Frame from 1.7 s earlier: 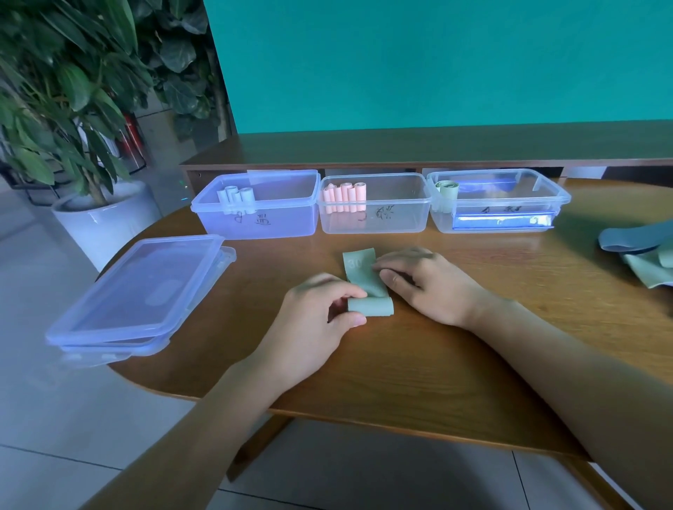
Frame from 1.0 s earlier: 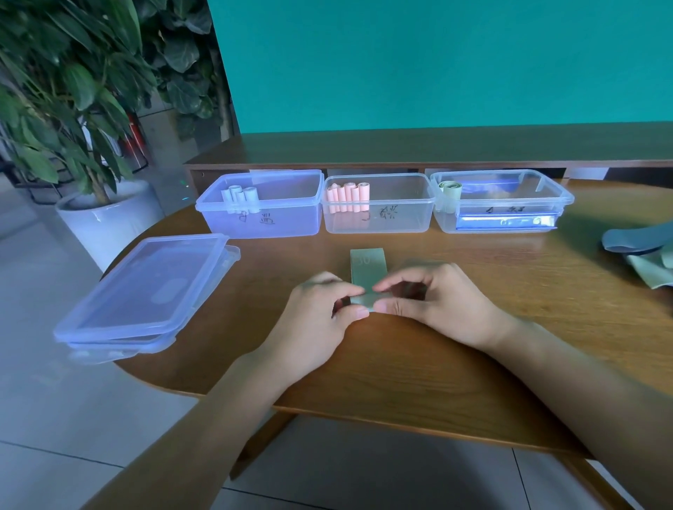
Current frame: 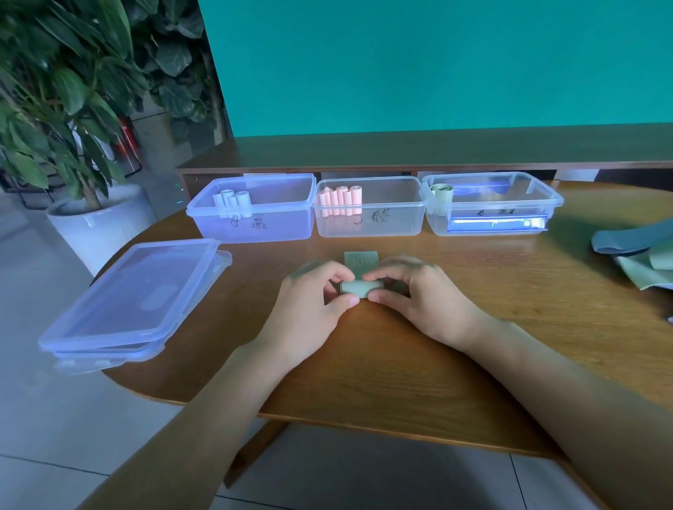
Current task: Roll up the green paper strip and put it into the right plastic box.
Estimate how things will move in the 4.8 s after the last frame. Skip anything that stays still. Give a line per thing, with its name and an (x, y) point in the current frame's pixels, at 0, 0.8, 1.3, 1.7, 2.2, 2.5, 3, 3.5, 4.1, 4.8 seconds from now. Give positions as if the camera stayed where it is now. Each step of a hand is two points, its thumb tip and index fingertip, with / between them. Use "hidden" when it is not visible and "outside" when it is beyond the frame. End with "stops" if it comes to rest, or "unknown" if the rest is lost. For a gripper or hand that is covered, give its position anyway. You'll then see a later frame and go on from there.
green paper strip: (361, 281) (358, 270) (359, 259) (360, 250) (362, 241) (398, 233) (500, 186) (510, 149) (471, 186) (464, 184)
left hand: (354, 293)/(353, 272) (357, 283)/(354, 266) (354, 265)/(355, 250) (360, 258)/(356, 235) (355, 244)/(353, 230) (383, 244)/(384, 228) (464, 207)/(470, 192) (460, 177)/(460, 175) (466, 195)/(455, 192) (468, 199)/(456, 192)
right hand: (374, 296)/(363, 277) (373, 271)/(368, 262) (370, 270)/(366, 244) (371, 259)/(367, 236) (371, 250)/(369, 229) (407, 250)/(404, 228) (500, 209)/(502, 192) (510, 162)/(512, 164) (465, 189)/(471, 183) (457, 188)/(464, 181)

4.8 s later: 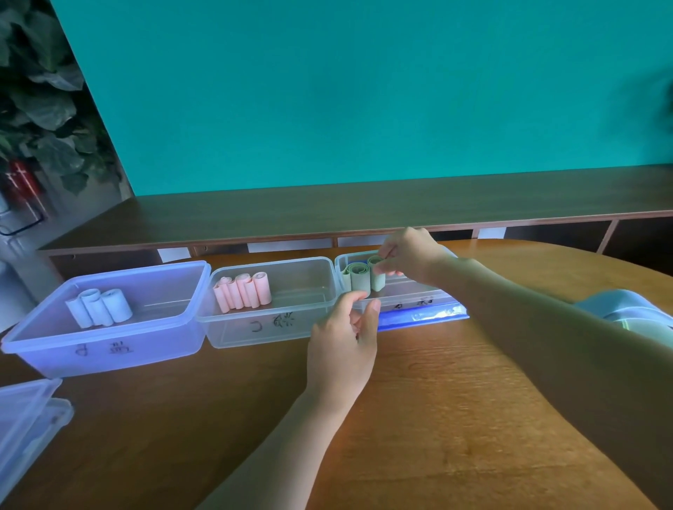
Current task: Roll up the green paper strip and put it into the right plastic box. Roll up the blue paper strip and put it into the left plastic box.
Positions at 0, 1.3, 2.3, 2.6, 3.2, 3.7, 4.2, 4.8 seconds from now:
blue paper strip: (663, 462) (663, 462) (663, 462) (663, 462) (663, 462) (663, 462) (663, 462) outside
folded green paper strip: (661, 427) (661, 427) (661, 427) (661, 427) (661, 427) (661, 427) (661, 427) outside
left hand: (378, 303)/(367, 287) (377, 302)/(365, 286) (377, 302)/(365, 287) (376, 302)/(364, 287) (375, 301)/(362, 284) (412, 319)/(395, 297) (613, 430)/(603, 407) (664, 463)/(657, 433)
right hand: (374, 269)/(382, 258) (373, 274)/(383, 267) (388, 278)/(390, 265) (387, 280)/(392, 269) (390, 282)/(396, 274) (434, 278)/(439, 264) outside outside

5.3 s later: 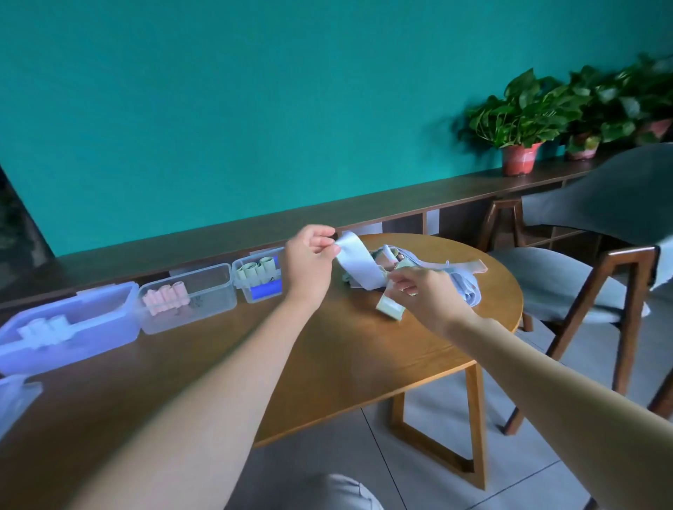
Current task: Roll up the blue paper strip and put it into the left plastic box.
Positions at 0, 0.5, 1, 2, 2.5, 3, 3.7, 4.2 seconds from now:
blue paper strip: (359, 261) (308, 265) (240, 288) (99, 404) (150, 402) (197, 413) (209, 401) (186, 392)
folded green paper strip: (393, 301) (374, 301) stops
left hand: (335, 248)/(334, 234) (275, 190)/(273, 172) (168, 179)/(171, 177) outside/(25, 220) (86, 270)/(94, 273) (160, 301)/(166, 304) (170, 324)/(162, 318) (158, 395)/(163, 374)
right hand: (389, 290)/(390, 276) (331, 238)/(339, 228) (198, 189)/(199, 190) (56, 229)/(75, 225) (130, 352)/(146, 340) (186, 356)/(189, 358) (200, 340)/(205, 335) (195, 393)/(192, 378)

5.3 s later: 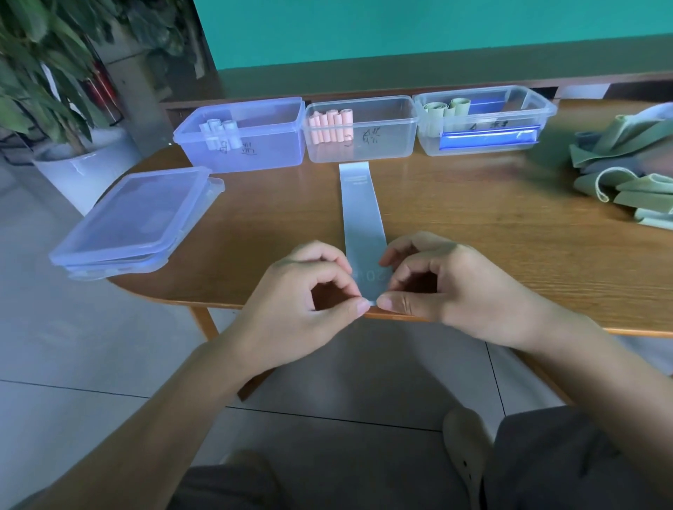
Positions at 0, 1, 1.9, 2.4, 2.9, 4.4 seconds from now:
blue paper strip: (364, 231) (360, 228) (362, 228) (361, 226) (361, 224) (360, 216)
left hand: (364, 300)/(357, 302) (366, 297)/(364, 295) (356, 277)/(363, 285) (363, 279)/(365, 281) (355, 277)/(361, 273) (352, 253)/(360, 255)
right hand: (382, 305)/(394, 307) (384, 308)/(377, 302) (381, 279)/(404, 279) (386, 291)/(383, 283) (386, 271)/(384, 276) (383, 266)/(380, 263)

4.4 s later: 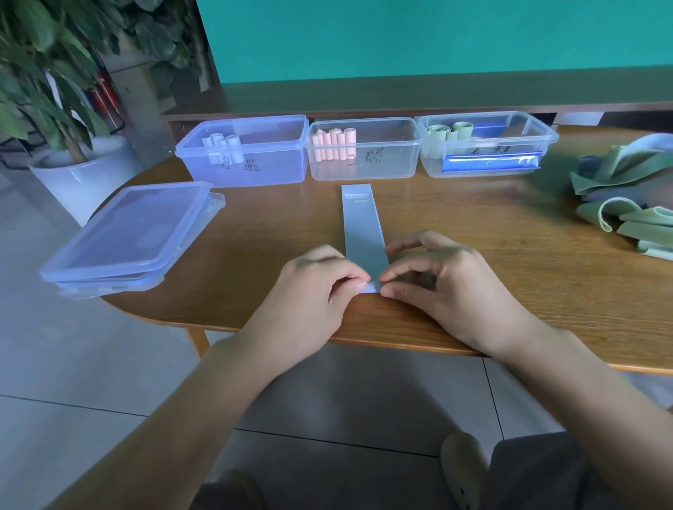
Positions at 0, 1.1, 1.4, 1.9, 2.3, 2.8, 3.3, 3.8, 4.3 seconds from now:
blue paper strip: (364, 240) (364, 231) (363, 230) (365, 233) (368, 258) (366, 254) (366, 249) (364, 245) (363, 241)
left hand: (356, 277)/(364, 280) (362, 274)/(364, 268) (361, 269)/(365, 263) (357, 268)/(364, 260) (366, 302)/(365, 296) (362, 285)/(363, 279) (365, 284)/(365, 277) (367, 278)/(367, 269) (358, 262)/(362, 256)
right hand: (387, 291)/(384, 288) (386, 269)/(380, 265) (385, 267)/(382, 264) (386, 271)/(381, 264) (398, 301)/(390, 292) (390, 296)/(384, 289) (388, 279)/(379, 273) (382, 276)/(374, 267) (382, 269)/(375, 260)

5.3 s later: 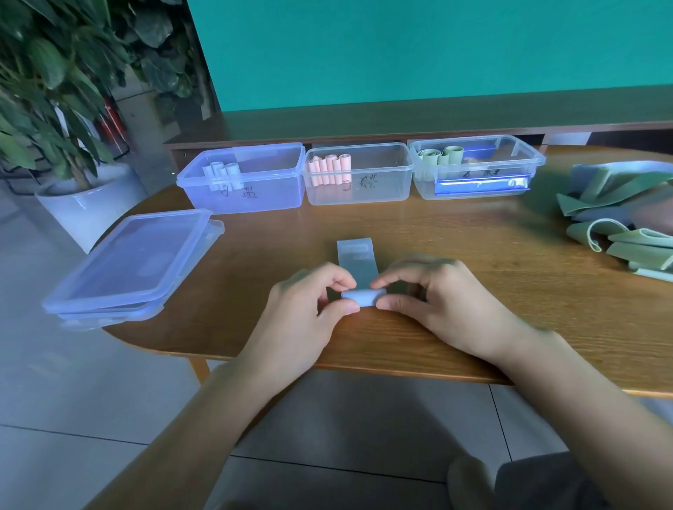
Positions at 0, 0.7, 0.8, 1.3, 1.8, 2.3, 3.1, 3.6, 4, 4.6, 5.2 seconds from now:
blue paper strip: (360, 280) (359, 281) (359, 280) (357, 274) (356, 268) (357, 259) (354, 248) (352, 236) (349, 229) (262, 151) (251, 160)
left hand: (353, 300)/(353, 286) (345, 293)/(349, 280) (349, 296)/(351, 274) (345, 285)/(352, 271) (337, 274)/(350, 263) (342, 269)/(349, 253) (350, 255)/(350, 230) (348, 239)/(349, 226) (346, 232)/(347, 221) (253, 163)/(260, 166) (203, 157)/(204, 154)
right hand: (380, 302)/(374, 287) (377, 303)/(368, 284) (376, 297)/(366, 281) (376, 287)/(364, 275) (377, 276)/(365, 260) (379, 269)/(363, 255) (376, 255)/(362, 240) (363, 239)/(355, 222) (362, 232)/(354, 213) (277, 150)/(274, 140) (248, 152)/(252, 148)

